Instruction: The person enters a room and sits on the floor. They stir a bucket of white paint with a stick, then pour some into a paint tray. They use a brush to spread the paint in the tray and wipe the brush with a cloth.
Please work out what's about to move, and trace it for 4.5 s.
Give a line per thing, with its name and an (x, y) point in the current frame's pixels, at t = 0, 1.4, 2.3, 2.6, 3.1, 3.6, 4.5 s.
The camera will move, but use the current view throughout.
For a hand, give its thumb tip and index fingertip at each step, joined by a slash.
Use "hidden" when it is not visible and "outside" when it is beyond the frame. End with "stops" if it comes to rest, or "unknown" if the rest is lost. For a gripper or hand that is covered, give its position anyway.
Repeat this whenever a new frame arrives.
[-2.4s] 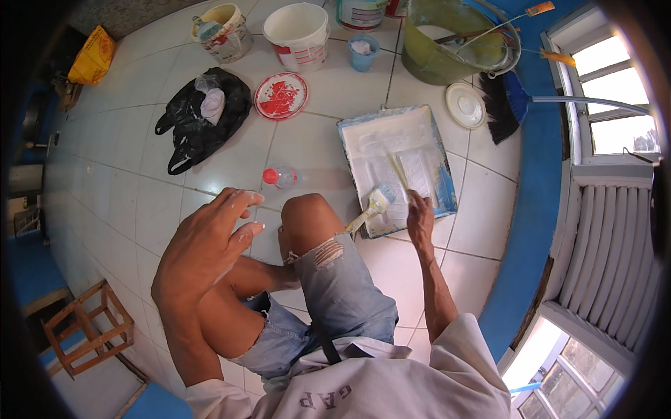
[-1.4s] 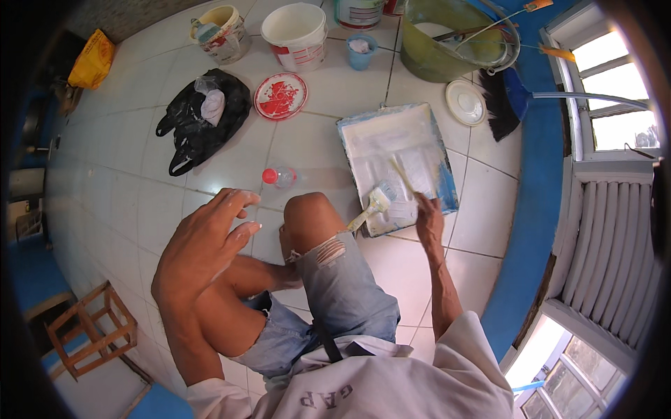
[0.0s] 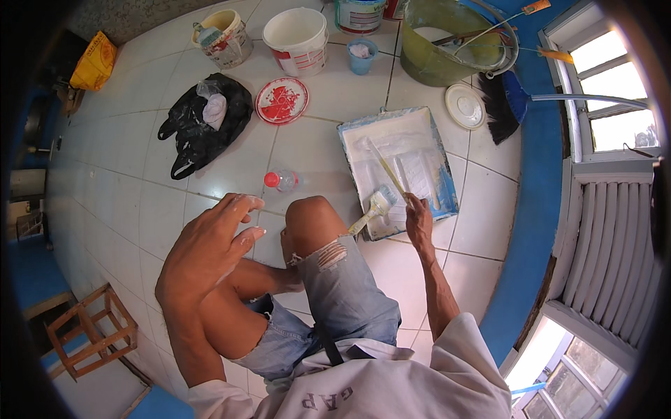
thin wooden stirring stick: (387, 170) (384, 172) (426, 172) (400, 175) (400, 175) (409, 178) (406, 176)
right hand: (412, 209)/(410, 194) (403, 205)/(402, 191) (437, 207)/(437, 193) (423, 210)/(422, 196) stops

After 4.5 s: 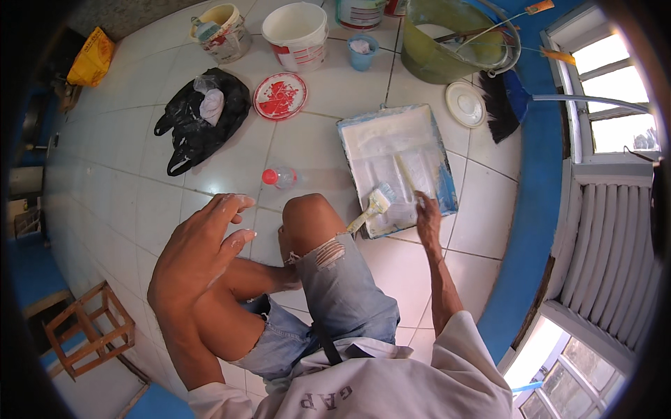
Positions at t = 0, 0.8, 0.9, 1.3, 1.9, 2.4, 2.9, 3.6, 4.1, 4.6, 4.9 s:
thin wooden stirring stick: (405, 174) (384, 173) (383, 171) (424, 170) (388, 171) (412, 177) (395, 181) (421, 166) (420, 165) (412, 164) (414, 175)
right hand: (420, 206)/(420, 193) (402, 205)/(401, 192) (402, 204)/(400, 190) (425, 201)/(427, 189) (410, 212)/(407, 198) (427, 213)/(425, 198) (418, 215)/(416, 202) (423, 198)/(425, 186) (427, 195)/(427, 181) (424, 195)/(424, 181) (430, 205)/(428, 191)

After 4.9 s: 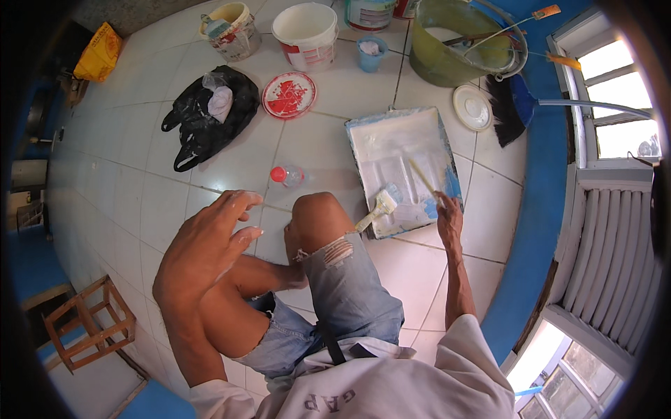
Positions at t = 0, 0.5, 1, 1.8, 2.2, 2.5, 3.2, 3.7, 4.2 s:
thin wooden stirring stick: (420, 176) (406, 170) (389, 176) (397, 175) (396, 181) (422, 177) (431, 177) (424, 177) (398, 168)
right hand: (436, 206)/(435, 192) (426, 207)/(423, 193) (412, 205)/(410, 192) (416, 208)/(415, 195) (416, 211)/(413, 199) (437, 210)/(437, 196) (438, 212)/(437, 200) (431, 207)/(432, 193) (419, 205)/(418, 191)

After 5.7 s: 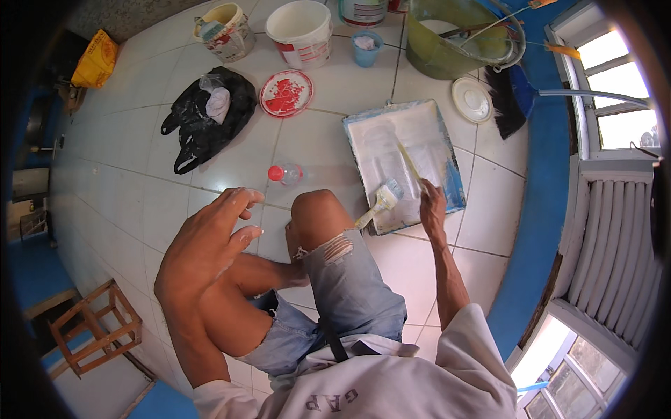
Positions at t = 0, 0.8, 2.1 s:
thin wooden stirring stick: (407, 160) (422, 170) (423, 161)
right hand: (422, 195)/(420, 182) (431, 206)/(429, 193) (431, 194)/(432, 181)

